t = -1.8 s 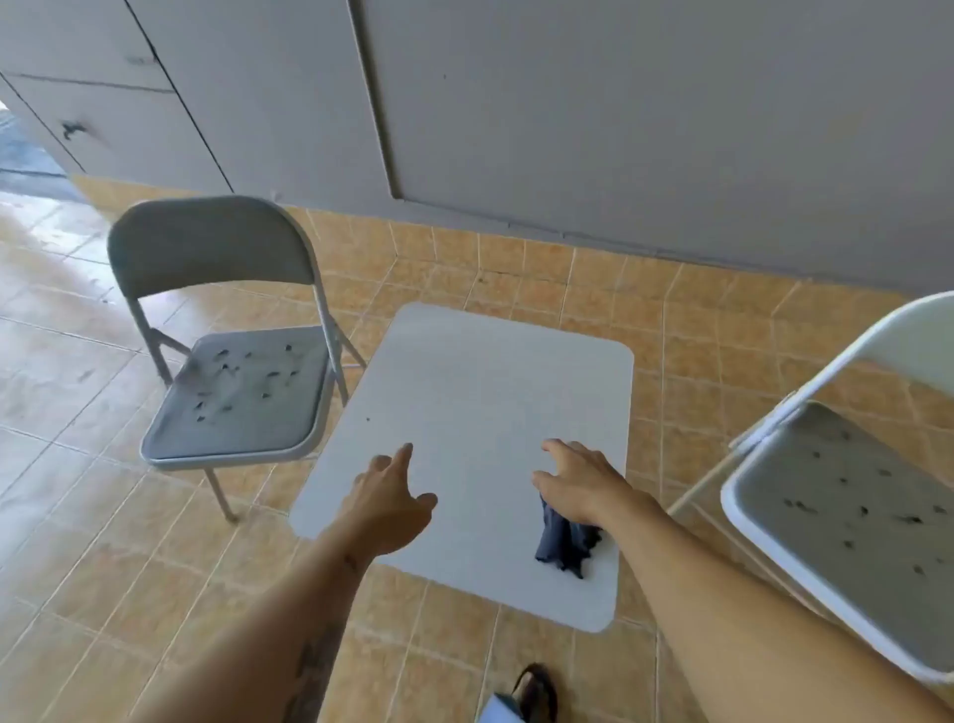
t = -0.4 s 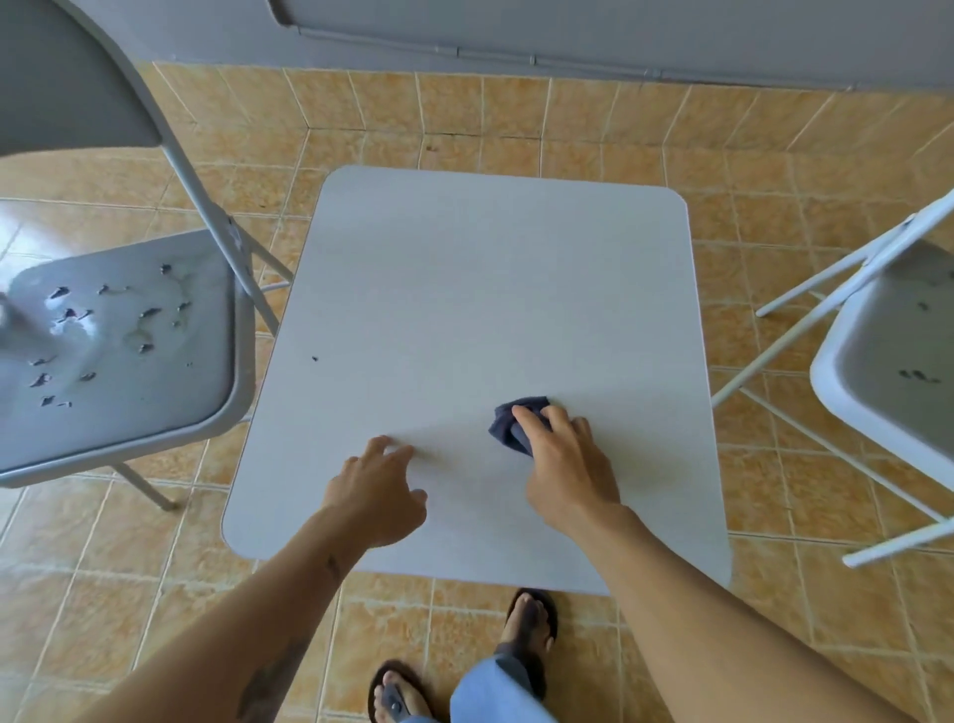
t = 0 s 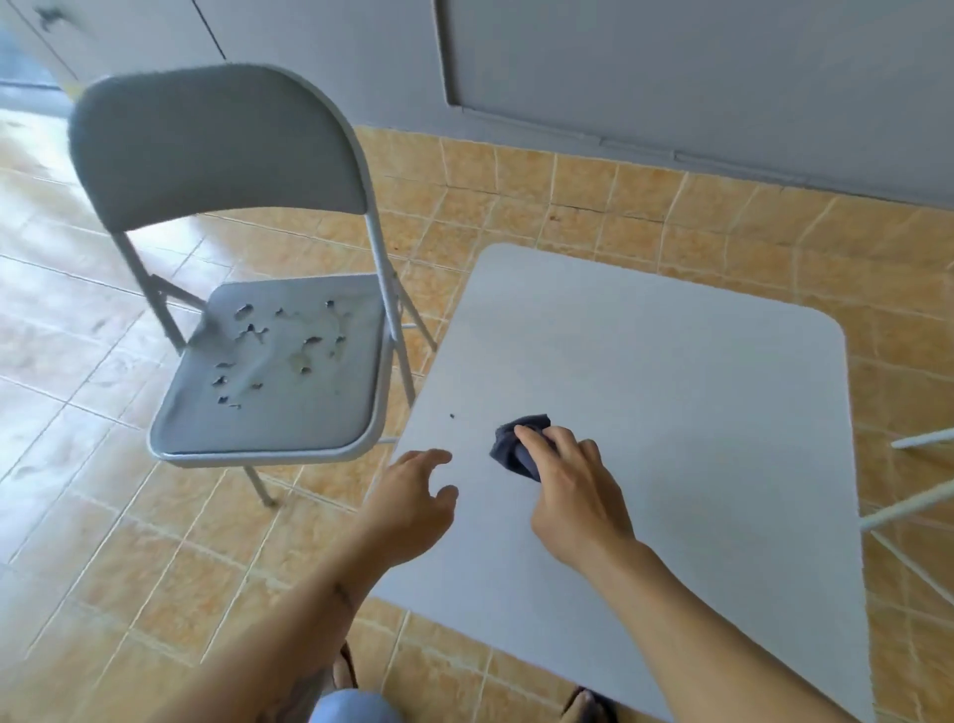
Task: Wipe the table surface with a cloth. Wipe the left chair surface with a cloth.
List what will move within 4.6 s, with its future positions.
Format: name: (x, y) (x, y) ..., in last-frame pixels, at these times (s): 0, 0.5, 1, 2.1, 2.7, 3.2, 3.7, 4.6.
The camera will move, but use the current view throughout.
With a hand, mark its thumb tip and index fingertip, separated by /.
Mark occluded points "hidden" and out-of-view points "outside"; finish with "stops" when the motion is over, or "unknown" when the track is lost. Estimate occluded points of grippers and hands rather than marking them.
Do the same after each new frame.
dark blue cloth: (520, 444) (159, 392) (100, 409) (173, 369) (151, 355) (142, 350) (260, 298) (134, 326)
left hand: (449, 487)/(450, 453) (139, 448)/(125, 406) (96, 457)/(69, 412) (107, 415)/(110, 397) (117, 423)/(109, 398) (115, 388)/(110, 365) (146, 382)/(139, 356) (146, 378)/(140, 351)
right hand: (557, 493)/(521, 427) (221, 418)/(190, 373) (125, 454)/(115, 416) (211, 390)/(206, 373) (197, 375)/(182, 360) (158, 397)/(139, 360) (290, 315)/(290, 304) (168, 345)/(157, 335)

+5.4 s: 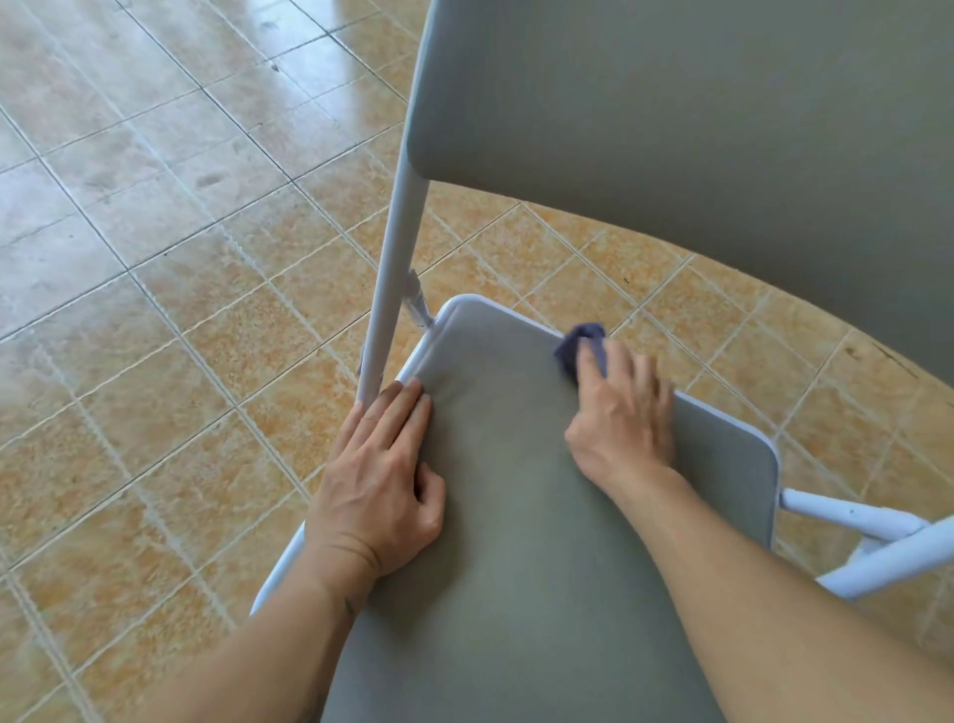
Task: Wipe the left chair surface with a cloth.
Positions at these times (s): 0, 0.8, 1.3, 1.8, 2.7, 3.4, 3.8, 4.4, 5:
dark blue cloth: (581, 352) (629, 376) (603, 422) (694, 427) (460, 363) (486, 325) (501, 316) (652, 508) (595, 629)
left hand: (424, 468)/(425, 400) (407, 448)/(412, 382) (473, 490)/(471, 412) (482, 510)/(485, 437) (419, 521)/(432, 445) (405, 541)/(415, 462) (407, 519)/(418, 439) (424, 509)/(424, 435) (394, 646)/(426, 551)
right hand: (599, 404)/(593, 347) (632, 445)/(615, 382) (580, 503)/(572, 439) (673, 493)/(674, 426) (487, 444)/(465, 373) (522, 363)/(514, 335) (488, 378)/(474, 318) (636, 562)/(627, 500) outside/(574, 648)

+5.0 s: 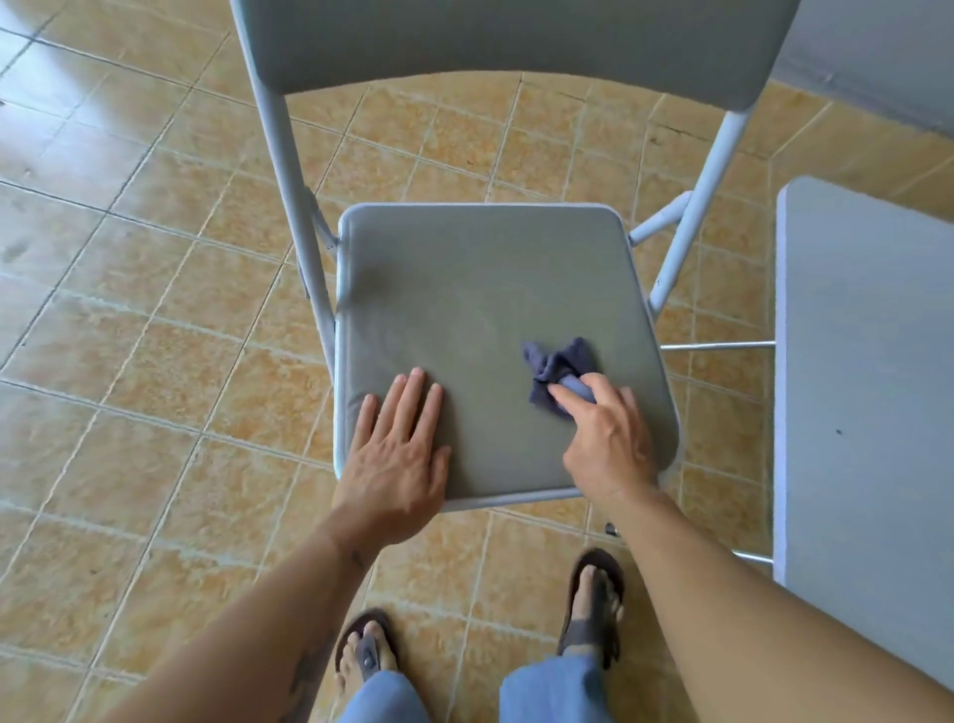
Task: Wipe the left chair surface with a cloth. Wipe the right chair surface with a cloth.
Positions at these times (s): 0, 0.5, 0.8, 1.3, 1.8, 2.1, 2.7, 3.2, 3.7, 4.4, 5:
dark blue cloth: (560, 373) (563, 371) (600, 426) outside hidden hidden outside outside outside outside outside
left hand: (441, 446)/(430, 388) (440, 438)/(428, 376) (412, 454)/(396, 407) (825, 600)/(830, 506) unknown
right hand: (586, 437)/(554, 393) (535, 446)/(539, 382) (591, 503)/(585, 444) outside unknown

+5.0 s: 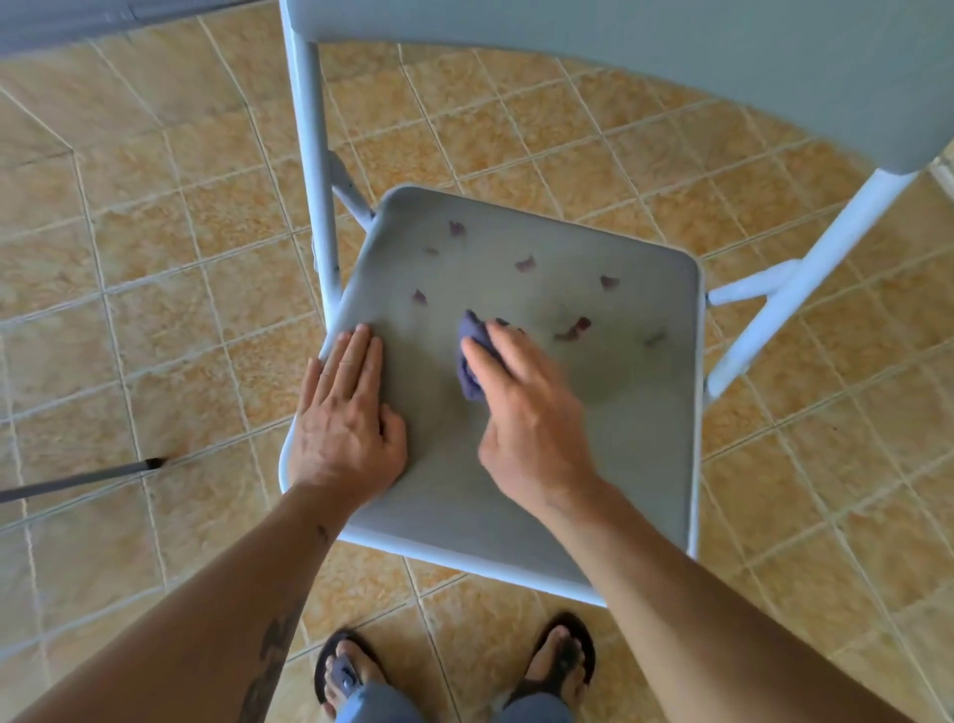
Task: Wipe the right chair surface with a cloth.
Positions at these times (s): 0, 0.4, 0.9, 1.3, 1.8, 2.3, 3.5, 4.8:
dark blue cloth: (477, 355) (590, 339) (440, 313) (575, 280) (511, 254) (410, 211) (524, 281) (625, 228)
left hand: (386, 406)/(372, 345) (384, 405)/(371, 342) (379, 372)/(361, 307) (385, 382)/(367, 315) (378, 382)/(358, 314) (363, 364)/(345, 297) (416, 334)/(400, 279) (406, 324)/(389, 267)
right hand: (505, 397)/(483, 344) (607, 387)/(588, 344) (438, 358)/(414, 316) (579, 317)/(570, 279) (527, 306)/(508, 265) (418, 257)/(397, 209) (538, 344)/(508, 293) (634, 277)/(624, 232)

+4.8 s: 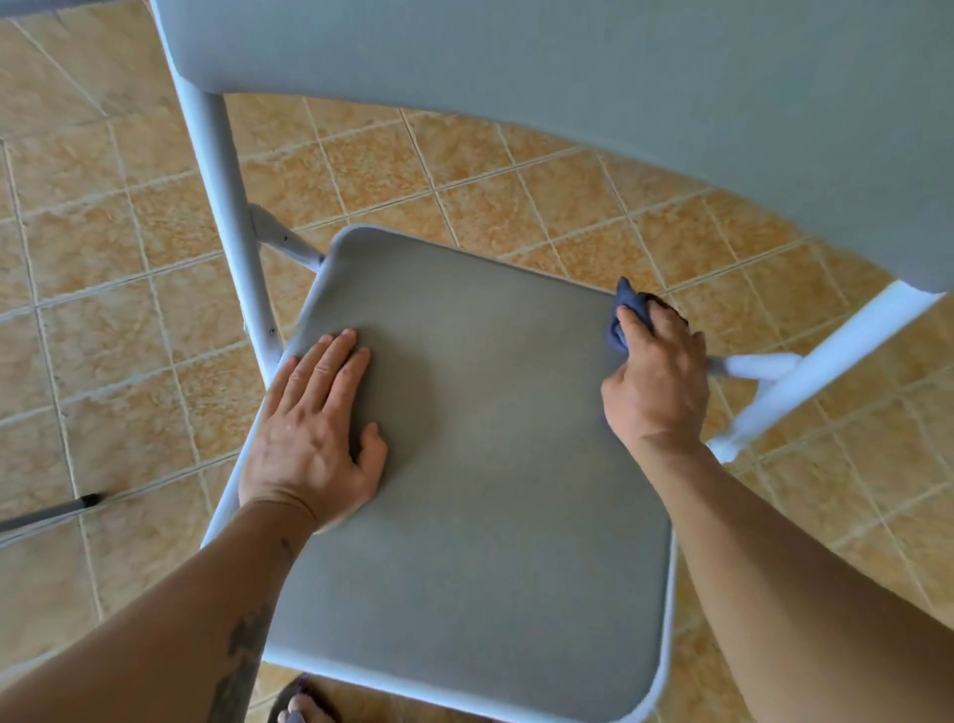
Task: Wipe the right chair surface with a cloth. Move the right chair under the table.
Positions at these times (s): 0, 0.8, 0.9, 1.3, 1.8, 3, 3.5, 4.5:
dark blue cloth: (632, 316) (673, 498) (658, 517) (461, 480) (473, 420) outside outside outside
left hand: (372, 424)/(358, 352) (340, 556)/(335, 475) (318, 580)/(312, 499) (311, 592)/(306, 511) (293, 575)/(286, 495) outside outside outside
right hand: (638, 375)/(631, 319) (691, 638)/(673, 550) (658, 662)/(647, 573) (428, 624)/(396, 545) (368, 518)/(348, 457) outside outside outside

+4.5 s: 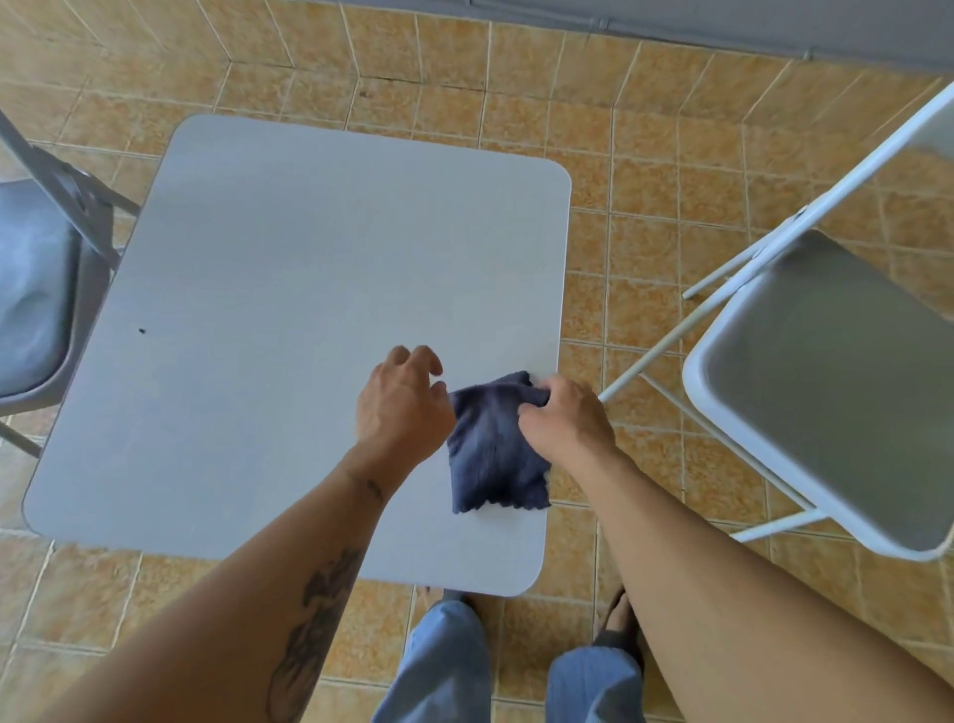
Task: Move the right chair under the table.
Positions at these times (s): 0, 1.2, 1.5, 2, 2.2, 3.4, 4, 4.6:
dark blue cloth: (498, 444) (375, 437) stops
gray folding chair with white frame: (835, 380) (835, 380) (835, 380) (835, 380) (835, 380) (812, 294) (767, 311) (653, 316)
left hand: (436, 379)/(439, 371) (939, 392)/outside outside outside outside outside outside outside
right hand: (527, 408)/(534, 397) outside outside outside outside outside outside outside

